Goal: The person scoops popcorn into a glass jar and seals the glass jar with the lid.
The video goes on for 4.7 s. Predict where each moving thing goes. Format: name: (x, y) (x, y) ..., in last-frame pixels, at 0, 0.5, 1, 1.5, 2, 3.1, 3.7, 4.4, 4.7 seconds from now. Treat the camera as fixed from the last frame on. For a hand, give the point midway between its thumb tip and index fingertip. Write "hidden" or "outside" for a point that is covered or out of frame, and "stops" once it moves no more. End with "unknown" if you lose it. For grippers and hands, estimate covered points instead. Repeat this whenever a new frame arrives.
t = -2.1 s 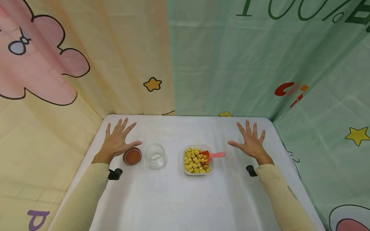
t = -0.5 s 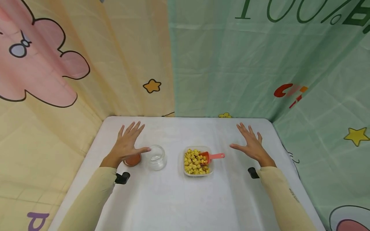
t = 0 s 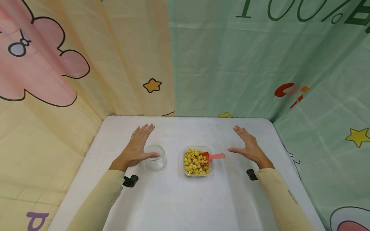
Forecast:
left hand: (155, 141) (162, 146) (172, 152) (179, 157) (181, 161) (186, 166) stops
right hand: (231, 139) (225, 145) (220, 152) (218, 157) stops

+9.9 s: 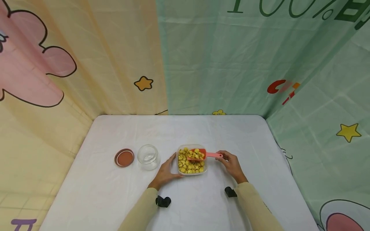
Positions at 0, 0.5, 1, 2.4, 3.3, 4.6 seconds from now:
pink plastic scoop: (206, 155) (206, 153) (205, 150) (195, 142) (184, 140) (170, 143)
scoopful of yellow popcorn: (196, 155) (196, 153) (194, 150) (183, 142) (173, 140) (159, 145)
left hand: (179, 165) (175, 165) (175, 158) (138, 148) (144, 156) unknown
right hand: (215, 156) (215, 154) (213, 151) (204, 142) (193, 140) (178, 143)

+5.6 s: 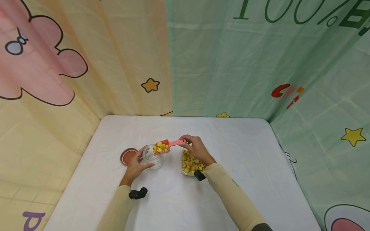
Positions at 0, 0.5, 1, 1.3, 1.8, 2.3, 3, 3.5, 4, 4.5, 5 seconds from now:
pink plastic scoop: (169, 144) (168, 144) (167, 143) (166, 143) (166, 142) (166, 143) (168, 142) (172, 144) (180, 143) (188, 142) (196, 141)
scoopful of yellow popcorn: (161, 148) (160, 147) (159, 147) (158, 148) (158, 148) (154, 157) stops
right hand: (177, 143) (175, 143) (173, 142) (172, 142) (171, 141) (171, 141) (175, 141) (180, 142) (188, 141) (196, 141) (204, 141)

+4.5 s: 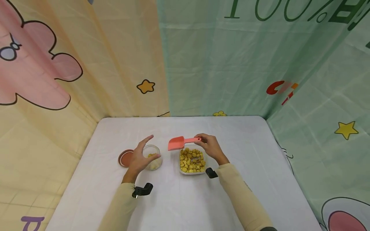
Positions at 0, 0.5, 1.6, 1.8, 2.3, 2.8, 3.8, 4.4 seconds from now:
pink plastic scoop: (184, 141) (192, 140) (206, 149) (207, 151) (210, 155) (209, 156) (207, 158) (206, 157)
left hand: (155, 146) (171, 150) (178, 162) (177, 163) (181, 165) stops
right hand: (193, 140) (201, 140) (215, 149) (216, 151) (218, 154) (216, 156) (212, 157) (211, 157)

